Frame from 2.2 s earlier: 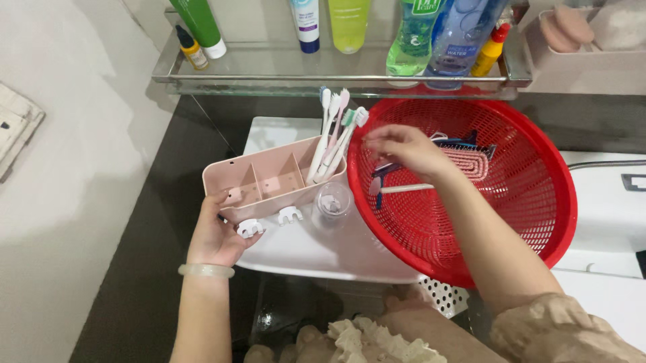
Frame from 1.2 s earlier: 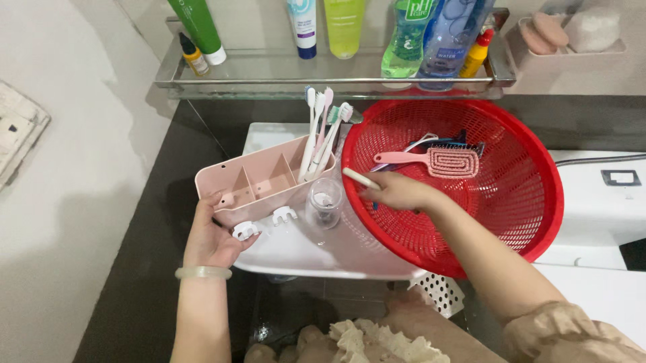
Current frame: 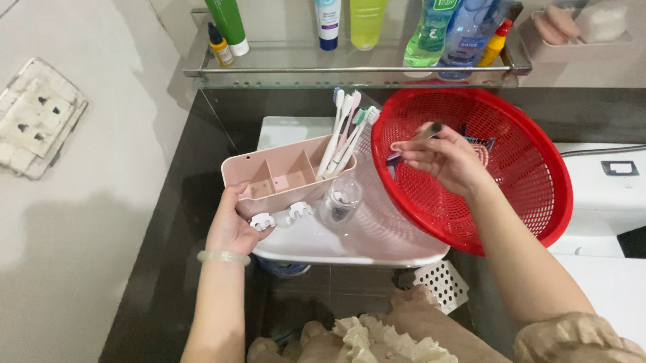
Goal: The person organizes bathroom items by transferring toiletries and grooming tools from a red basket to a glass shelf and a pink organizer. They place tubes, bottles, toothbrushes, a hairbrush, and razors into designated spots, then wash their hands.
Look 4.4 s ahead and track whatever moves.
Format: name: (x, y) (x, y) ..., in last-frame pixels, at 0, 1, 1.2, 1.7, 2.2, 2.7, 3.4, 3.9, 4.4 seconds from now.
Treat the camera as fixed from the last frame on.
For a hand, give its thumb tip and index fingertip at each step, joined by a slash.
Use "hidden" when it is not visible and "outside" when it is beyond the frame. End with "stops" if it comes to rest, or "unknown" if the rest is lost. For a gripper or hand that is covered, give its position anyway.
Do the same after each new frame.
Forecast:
beige makeup brush: (422, 138) (311, 151) stops
slim blue grooming tool: (392, 171) (392, 171) (392, 171) (392, 171) (392, 171) (392, 171) (392, 171) (405, 182) (405, 189)
right hand: (429, 134)/(418, 131) (331, 139)/(337, 122) (400, 138)/(397, 143) (396, 188)/(388, 182) (417, 120)/(431, 106) (330, 158)/(333, 142) (392, 181)/(401, 186) (398, 185)/(405, 180) (398, 192)/(399, 199)

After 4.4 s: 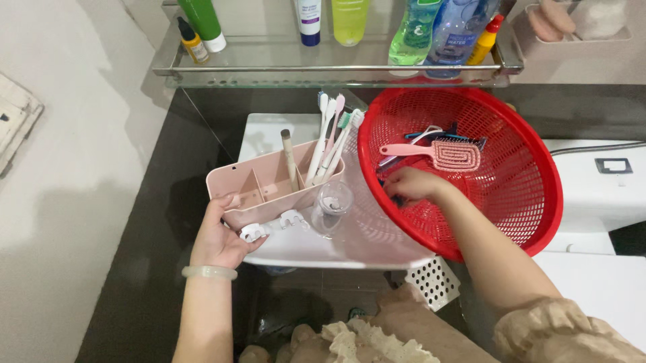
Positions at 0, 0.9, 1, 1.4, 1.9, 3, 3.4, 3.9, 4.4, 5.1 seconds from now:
pink divided organizer: (275, 186) (281, 185) (278, 186) (278, 188) (276, 184) (288, 188) (288, 201) (291, 208) (281, 192) (278, 200)
beige makeup brush: (291, 159) (291, 159) (291, 159) (291, 159) (291, 159) hidden hidden hidden (292, 164) (271, 175)
slim blue grooming tool: (392, 194) (331, 140) (308, 149) (275, 189) stops
pink hairbrush: (437, 154) (437, 154) (437, 154) (437, 154) (438, 154) (347, 114) (262, 109) (180, 173) (201, 173) (201, 173)
left hand: (229, 197)/(237, 192) (235, 192)/(245, 189) (236, 192)/(245, 189) (238, 193)/(248, 188) (229, 196)/(238, 191) (243, 198)/(251, 192) (247, 200)/(253, 195) (252, 203)/(259, 197) (240, 205)/(232, 196) (242, 206)/(238, 192)
right hand: (387, 192)/(388, 198) (333, 152)/(326, 147) (303, 158)/(298, 155) (307, 167)/(307, 153) (423, 169)/(418, 151) (327, 135)/(297, 127) (267, 159)/(236, 150) (259, 183)/(229, 163) (290, 181)/(303, 145) (279, 185)/(284, 172)

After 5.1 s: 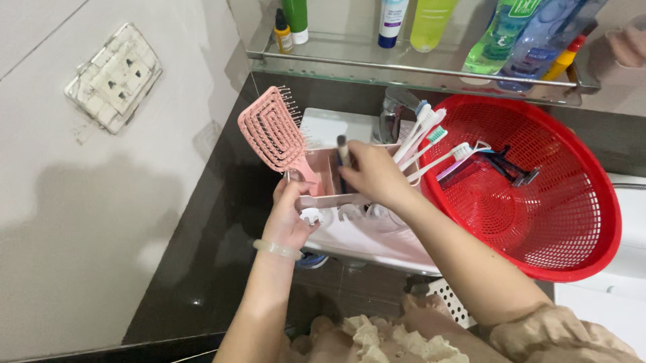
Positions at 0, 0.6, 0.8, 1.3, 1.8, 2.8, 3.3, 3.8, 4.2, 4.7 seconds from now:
pink divided organizer: (338, 184) (348, 181) (350, 187) (359, 201) (367, 203) (364, 198) (350, 182) stops
beige makeup brush: (344, 155) (322, 172) stops
white and pink toothbrush: hidden hidden hidden hidden hidden hidden hidden (444, 190) (444, 190) (516, 220)
left hand: (307, 183)/(300, 172) (311, 186)/(314, 178) (314, 188)/(314, 171) (322, 195)/(317, 181) (325, 192)/(328, 188) (317, 189)/(319, 181) (306, 184)/(308, 180) stops
right hand: (343, 168)/(348, 158) (359, 174)/(347, 167) (363, 188)/(355, 189) (371, 213)/(366, 209) (380, 220)/(368, 216) (336, 183)/(332, 166) (387, 158)/(392, 142) (508, 130)/(500, 138) (470, 209)/(457, 190) (488, 207)/(499, 191)

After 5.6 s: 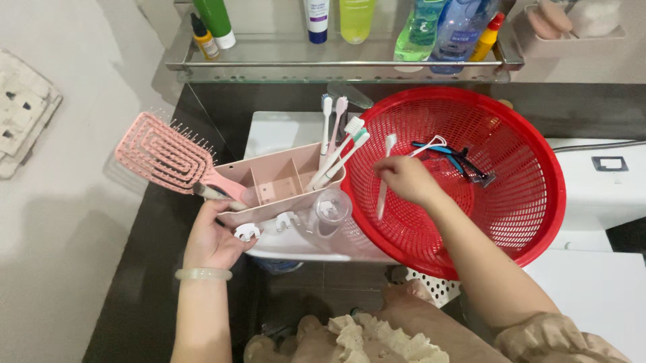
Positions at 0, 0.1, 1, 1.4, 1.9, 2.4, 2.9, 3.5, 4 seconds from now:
pink divided organizer: (277, 186) (280, 186) (280, 184) (272, 183) (265, 182) (261, 183) (264, 183) (288, 178) (291, 181)
white and pink toothbrush: (386, 176) (399, 161) (353, 155) (333, 133) stops
purple and white tongue scrapers: (420, 150) (420, 150) (420, 150) (420, 150) (420, 150) (417, 157) (419, 171) hidden (266, 164)
left hand: (222, 202)/(229, 195) (227, 198)/(235, 197) (230, 198)/(237, 190) (221, 200)/(231, 191) (217, 202)/(223, 193) (213, 205)/(220, 198) (215, 203)/(221, 193) (244, 191)/(251, 187) (249, 191)/(257, 185)
right hand: (384, 172)/(375, 167) (402, 155)/(395, 144) (371, 167)/(358, 155) (420, 129)/(419, 131) (413, 164)/(438, 161) (403, 164)/(432, 155) (405, 179)/(404, 177) (414, 107)/(393, 133) (287, 144)/(288, 128)

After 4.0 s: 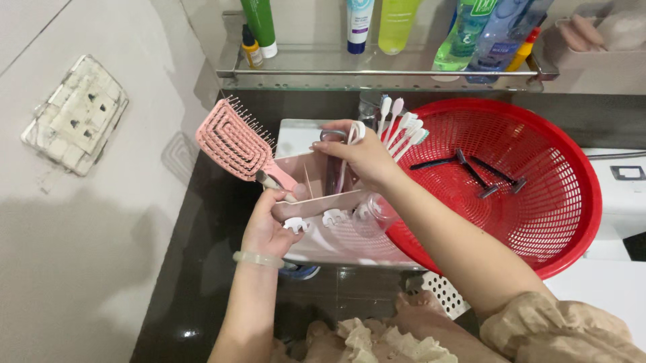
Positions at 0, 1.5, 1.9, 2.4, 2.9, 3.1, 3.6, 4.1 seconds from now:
pink divided organizer: (321, 184) (322, 171) (320, 172) (327, 170) (342, 177) (352, 187) stops
purple and white tongue scrapers: (341, 156) (391, 129) stops
blue and black razors: (472, 171) (454, 169) (421, 178) (432, 155) (370, 160) (344, 160) (330, 201) (335, 187)
left hand: (281, 191)/(286, 186) (274, 183)/(277, 178) (271, 185)/(276, 182) (281, 183)/(285, 185) (306, 181)/(307, 175) (317, 182)/(322, 175) (314, 179)/(324, 178) (319, 184)/(324, 174)
right hand: (322, 146)/(322, 132) (470, 180)/(475, 173) (436, 183)/(422, 171) (442, 162)/(446, 155) (398, 152)/(384, 145) (349, 150)/(349, 148) (336, 178)/(327, 168) (352, 189)/(343, 164)

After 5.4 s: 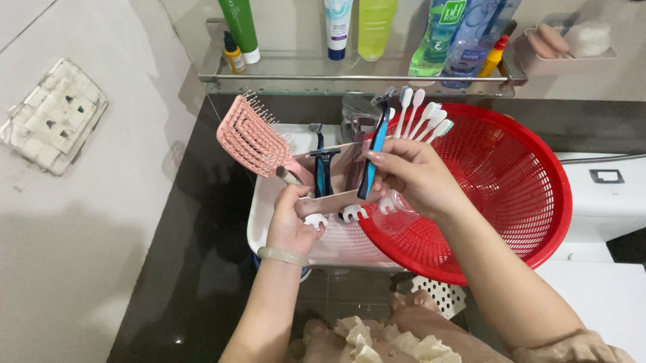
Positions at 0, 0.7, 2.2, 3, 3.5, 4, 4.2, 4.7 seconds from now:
pink divided organizer: (341, 182) (342, 184) (345, 191) (348, 195) (348, 184) (347, 185) (351, 181) (337, 182)
blue and black razors: (374, 151) (391, 147) (349, 146) (336, 177) (341, 182) (372, 144) (334, 177) (411, 122)
left hand: (303, 188)/(300, 185) (303, 190)/(302, 185) (316, 192)/(303, 175) (313, 190)/(307, 183) (304, 190)/(298, 187) (299, 186)/(301, 189) (303, 186)/(308, 184) (294, 189)/(297, 187)
right hand: (376, 157)/(368, 160) (387, 158)/(387, 136) (330, 162)/(352, 156) (329, 196)/(327, 171) (345, 205)/(350, 191) (349, 178)/(363, 144) (326, 195)/(324, 174) (394, 133)/(408, 129)

